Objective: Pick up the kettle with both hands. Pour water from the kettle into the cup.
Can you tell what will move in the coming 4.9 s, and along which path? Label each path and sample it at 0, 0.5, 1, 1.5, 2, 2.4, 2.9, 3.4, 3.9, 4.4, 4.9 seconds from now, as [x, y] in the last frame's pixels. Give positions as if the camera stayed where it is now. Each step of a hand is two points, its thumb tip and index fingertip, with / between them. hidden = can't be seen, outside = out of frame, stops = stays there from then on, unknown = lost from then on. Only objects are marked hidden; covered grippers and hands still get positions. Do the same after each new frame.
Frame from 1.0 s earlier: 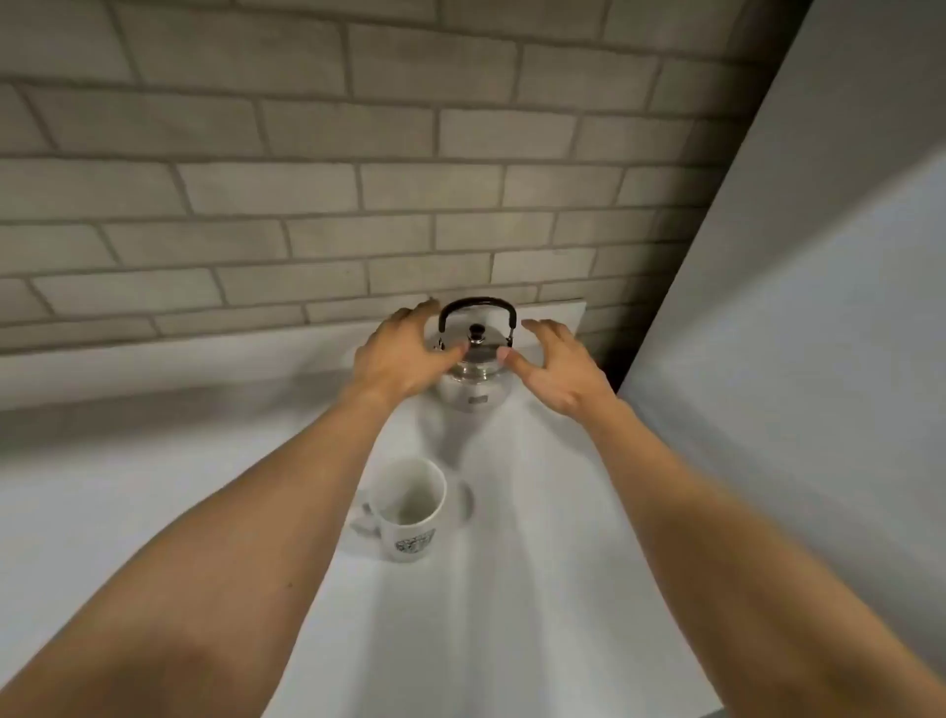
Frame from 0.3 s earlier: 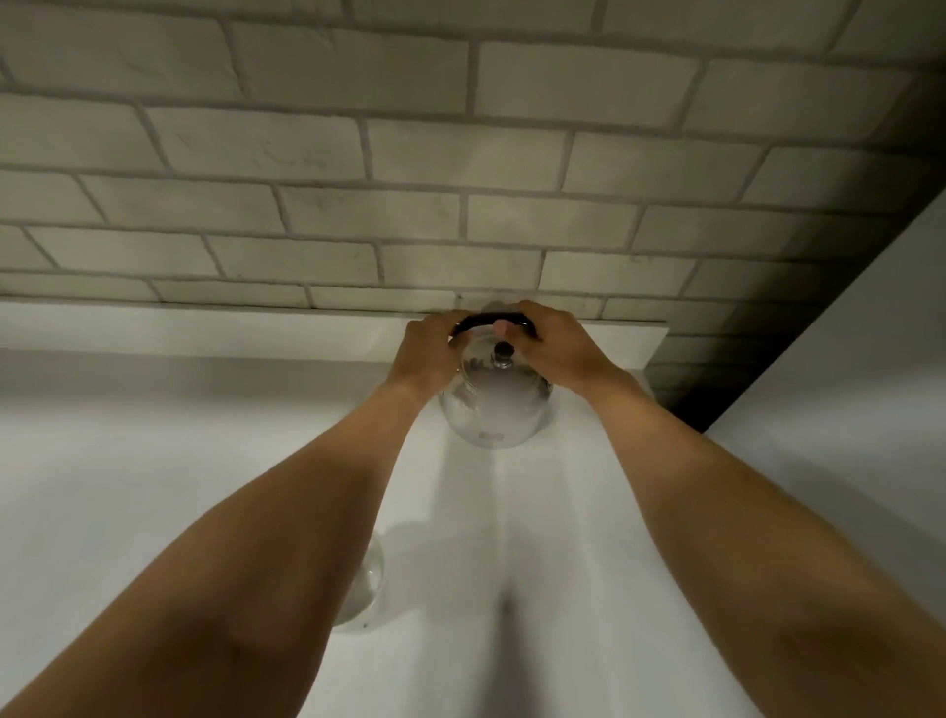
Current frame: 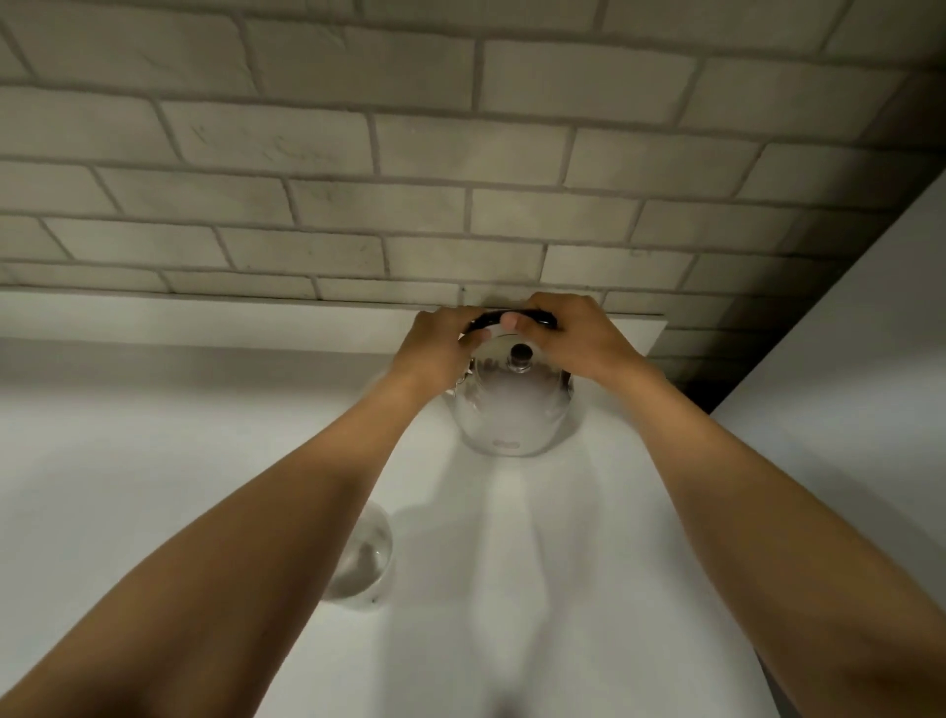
silver kettle with black handle: [511, 389] [549, 510] [546, 625] [535, 615] [527, 592] [542, 575] [557, 564] [561, 565] [567, 558] stops
left hand: [482, 331]/[491, 316] [533, 541]/[514, 473] [528, 674]/[506, 571] [514, 653]/[484, 554] [500, 622]/[468, 531] [512, 608]/[474, 515] [512, 595]/[475, 507] [512, 599]/[477, 511] [515, 595]/[476, 503] [502, 589]/[463, 500] [507, 585]/[467, 498]
right hand: [504, 310]/[520, 332] [538, 403]/[568, 426] [511, 542]/[551, 553] [434, 520]/[467, 494] [368, 517]/[407, 491] [348, 512]/[394, 487] [331, 514]/[394, 491] [320, 525]/[381, 501] [325, 516]/[387, 491] [317, 512]/[375, 490] [323, 506]/[383, 480]

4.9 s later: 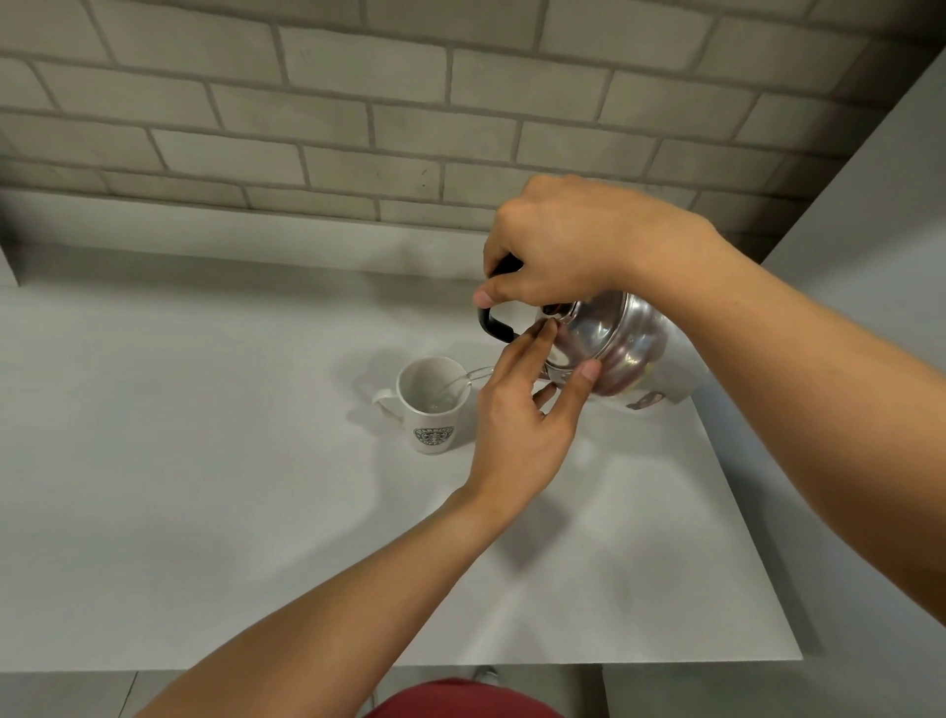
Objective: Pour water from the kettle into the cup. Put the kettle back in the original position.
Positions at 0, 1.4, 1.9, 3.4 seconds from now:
silver kettle with black handle: [618, 340] [586, 384] [598, 406] [514, 288]
left hand: [582, 357]/[547, 315] [566, 403]/[547, 358] [552, 343]/[559, 317] [481, 242]/[482, 240]
right hand: [467, 293]/[497, 290] [527, 297]/[534, 299] [607, 312]/[598, 311] [551, 254]/[549, 265]

